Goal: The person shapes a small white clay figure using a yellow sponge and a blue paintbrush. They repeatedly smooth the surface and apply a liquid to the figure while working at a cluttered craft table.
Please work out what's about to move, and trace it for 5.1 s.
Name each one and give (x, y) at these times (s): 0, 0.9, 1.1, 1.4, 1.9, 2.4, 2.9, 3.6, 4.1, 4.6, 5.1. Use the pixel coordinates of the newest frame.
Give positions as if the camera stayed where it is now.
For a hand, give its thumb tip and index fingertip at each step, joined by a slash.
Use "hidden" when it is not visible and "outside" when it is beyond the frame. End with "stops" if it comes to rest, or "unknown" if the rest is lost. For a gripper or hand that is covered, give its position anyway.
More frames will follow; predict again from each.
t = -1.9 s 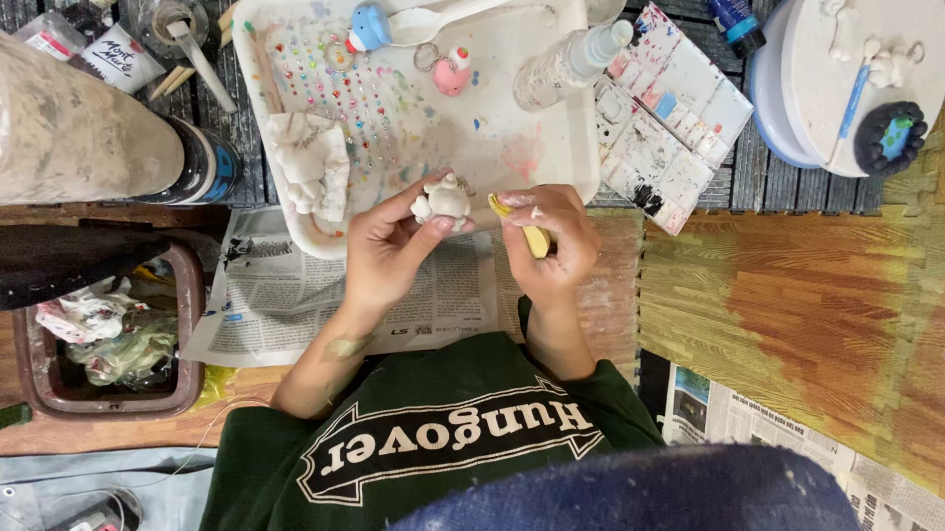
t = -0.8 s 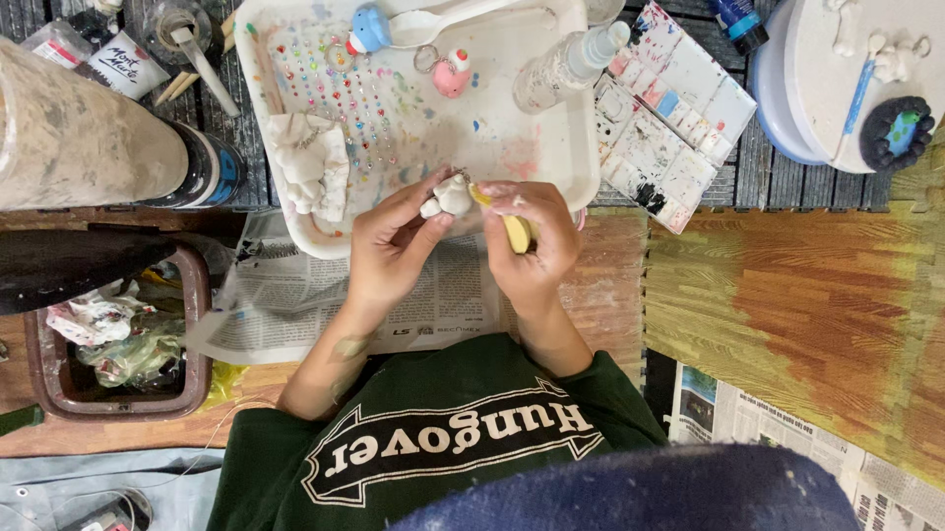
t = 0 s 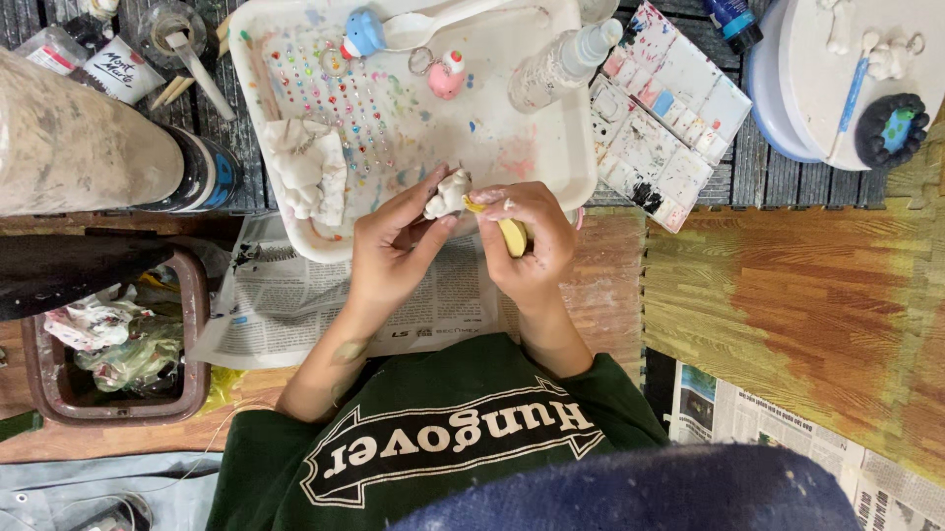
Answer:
small white clay figure keychain: (449, 193) (444, 184) (438, 178) (446, 182) (448, 184) (446, 181) (450, 184) (437, 188) (442, 203) (436, 194) (434, 196)
round yellow sponge: (506, 229) (495, 238) (484, 234) (499, 225) (492, 235) (489, 236) (496, 232) (483, 249) (517, 241) (515, 246) (511, 249)
left hand: (451, 222)/(442, 167) (443, 213)/(427, 166) (436, 209)/(427, 164) (439, 211)/(436, 170) (438, 208)/(427, 163) (433, 206)/(425, 164) (434, 208)/(429, 169) (429, 215)/(425, 175) (432, 223)/(433, 184) stops
right hand: (483, 208)/(494, 208) (468, 212)/(482, 219) (455, 204)/(468, 214) (476, 197)/(493, 208) (465, 208)/(481, 215) (460, 208)/(471, 216) (472, 199)/(484, 209) (463, 222)/(472, 234) (486, 220)/(508, 225) (484, 225)/(502, 228) (483, 224)/(495, 232)

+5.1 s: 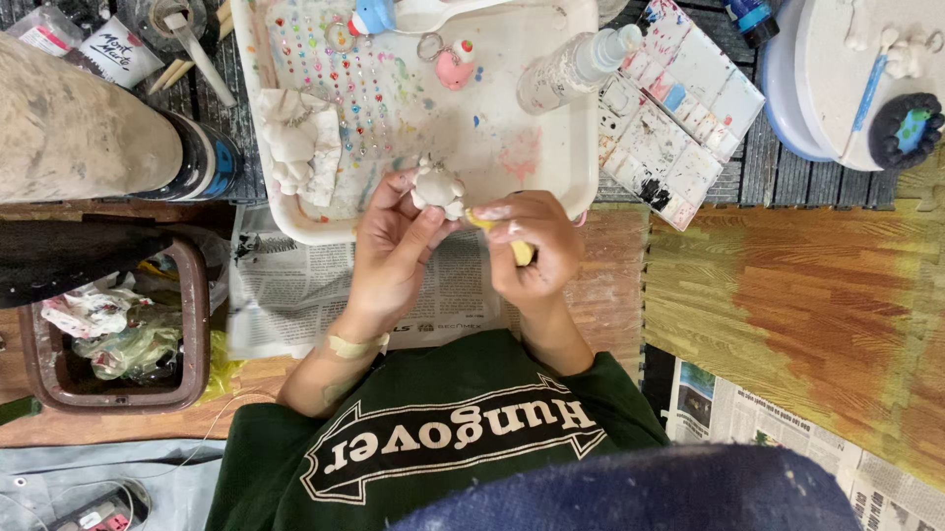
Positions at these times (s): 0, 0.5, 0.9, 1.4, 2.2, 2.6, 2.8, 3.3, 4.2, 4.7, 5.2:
round yellow sponge: (515, 245) (509, 248) (512, 246) (516, 231) (496, 245) (496, 246) (516, 238) (510, 241) (502, 239) (513, 233) (512, 236)
left hand: (435, 212)/(428, 176) (440, 215)/(424, 189) (438, 217)/(424, 191) (443, 217)/(421, 190) (445, 220)/(419, 191) (444, 219)/(418, 190) (444, 220)/(419, 191) (440, 214)/(423, 182) (444, 222)/(414, 198) (445, 221)/(415, 192) (440, 215)/(420, 163)

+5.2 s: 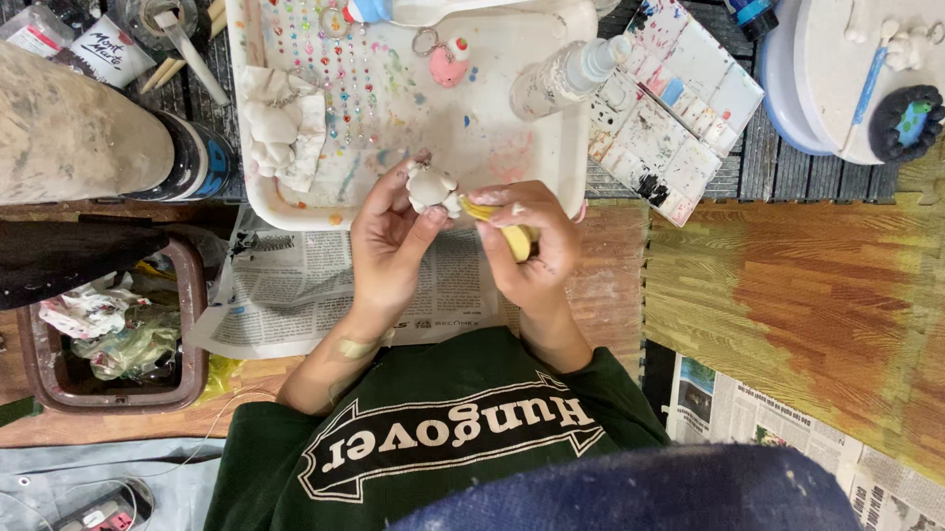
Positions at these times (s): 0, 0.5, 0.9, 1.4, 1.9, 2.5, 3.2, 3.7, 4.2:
small white clay figure keychain: (431, 189) (435, 193) (449, 197) (449, 204) (446, 204) (451, 207) (480, 220) (481, 216) (490, 220)
round yellow sponge: (509, 233) (511, 239) (512, 225) (521, 237) (510, 250) (525, 240) (544, 242) (539, 250) (552, 249)
left hand: (438, 212)/(418, 160) (438, 216)/(420, 175) (445, 220)/(439, 180) (446, 222)/(441, 171) (447, 224)/(437, 178) (457, 230)/(443, 188) (469, 238)/(466, 227) (471, 249)/(485, 233) (476, 246)/(489, 234)
right hand: (481, 220)/(499, 216) (486, 224)/(510, 222) (478, 216)/(510, 208) (497, 215)/(520, 218) (478, 218)/(498, 232) (495, 212)/(516, 221) (518, 217)/(537, 223) (507, 222)/(519, 231) (523, 223)/(537, 232)

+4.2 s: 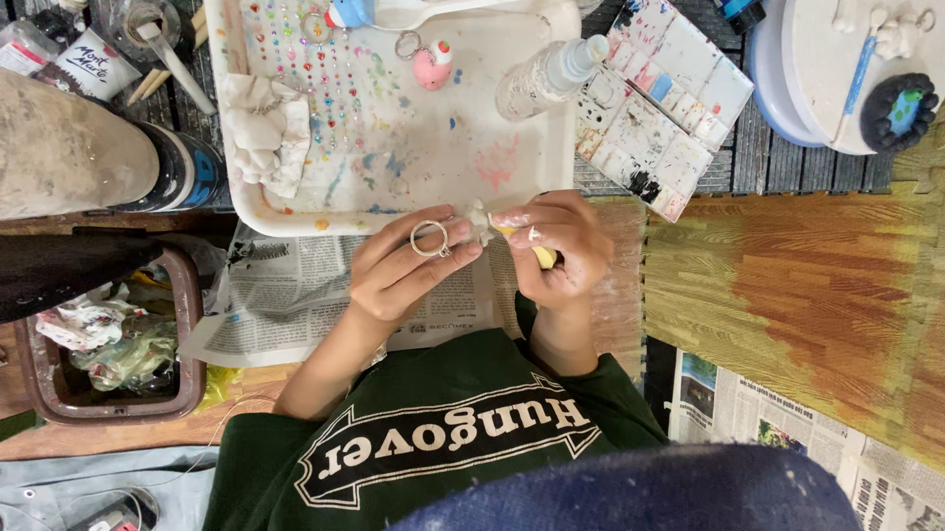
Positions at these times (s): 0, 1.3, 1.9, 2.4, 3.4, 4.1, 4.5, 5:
small white clay figure keychain: (475, 223) (464, 210) (399, 205) (397, 204) (406, 200) (394, 201) (394, 198) (404, 197)
round yellow sponge: (537, 251) (513, 257) (463, 176) (478, 170) (478, 170) (478, 170) (478, 170) (460, 174)
clear spray bottle: (546, 80) (546, 80) (546, 80) (557, 75) (455, 246) (568, 185) (544, 52) (532, 73)
left hand: (463, 249)/(475, 237) (459, 241)/(471, 234) (406, 227)/(374, 190) (394, 220)/(378, 186) (407, 221)/(380, 187) (378, 209)/(376, 178) (375, 211)/(373, 180) (388, 207)/(384, 176)
right hand: (510, 225)/(523, 233) (486, 230)/(501, 239) (451, 207)/(469, 175) (530, 85)/(587, 38) (435, 239)/(458, 209) (574, 171)/(661, 118) (549, 31)/outside (461, 211)/(479, 156)

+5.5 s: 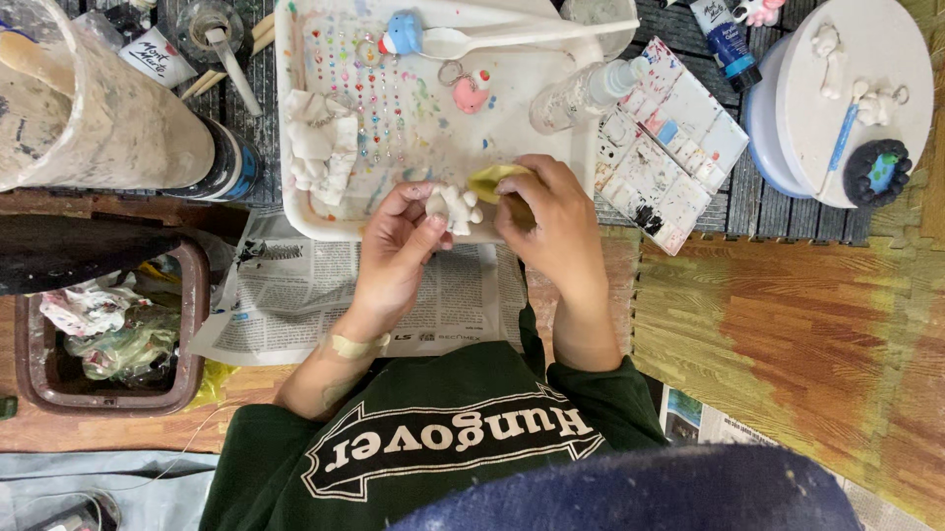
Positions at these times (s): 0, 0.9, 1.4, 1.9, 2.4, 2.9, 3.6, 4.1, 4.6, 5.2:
round yellow sponge: (502, 187) (526, 252) (518, 254) (479, 239) (506, 244) (522, 252) (512, 261) (519, 254) (533, 227) (513, 249)
left hand: (439, 217)/(439, 188) (451, 234)/(424, 203) (451, 234)/(424, 205) (454, 238)/(428, 210) (462, 248)/(431, 220) (461, 245)/(425, 225) (466, 227)/(439, 233) (461, 231)/(431, 223) (445, 231)/(416, 198) (452, 237)/(424, 204)
right hand: (503, 211)/(510, 185) (497, 230)/(513, 236) (491, 231)/(503, 235) (483, 234)/(492, 247) (496, 230)/(506, 241) (494, 234)/(507, 240) (485, 246)/(500, 247) (500, 241)/(507, 239) (507, 220)/(543, 201) (491, 230)/(506, 236)

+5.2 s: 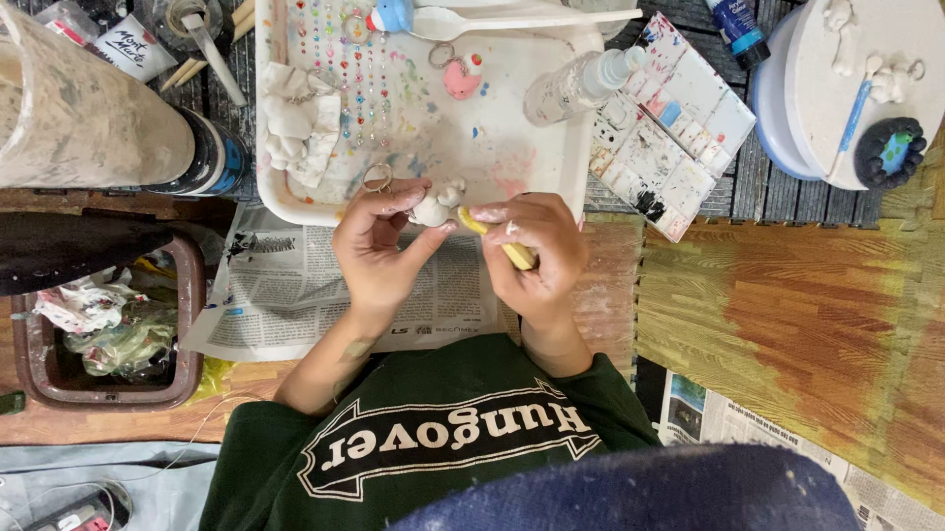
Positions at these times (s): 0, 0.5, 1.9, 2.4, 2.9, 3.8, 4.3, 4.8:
small white clay figure keychain: (436, 205) (425, 204) (360, 230) (325, 197) (378, 197) stops
round yellow sponge: (506, 245) (529, 223) hidden (505, 225) stops
blue paintbrush: hidden hidden hidden hidden (501, 235) (506, 260) (492, 265) (493, 258)
left hand: (445, 231)/(415, 197) (439, 225)/(403, 202) (376, 253)/(342, 228) (339, 218)/(298, 197) (399, 216)/(354, 192) (405, 227)/(360, 210) (405, 219)/(363, 207) (407, 214)/(363, 210)
right hand: (485, 224)/(499, 231) (500, 202)/(513, 200) unknown

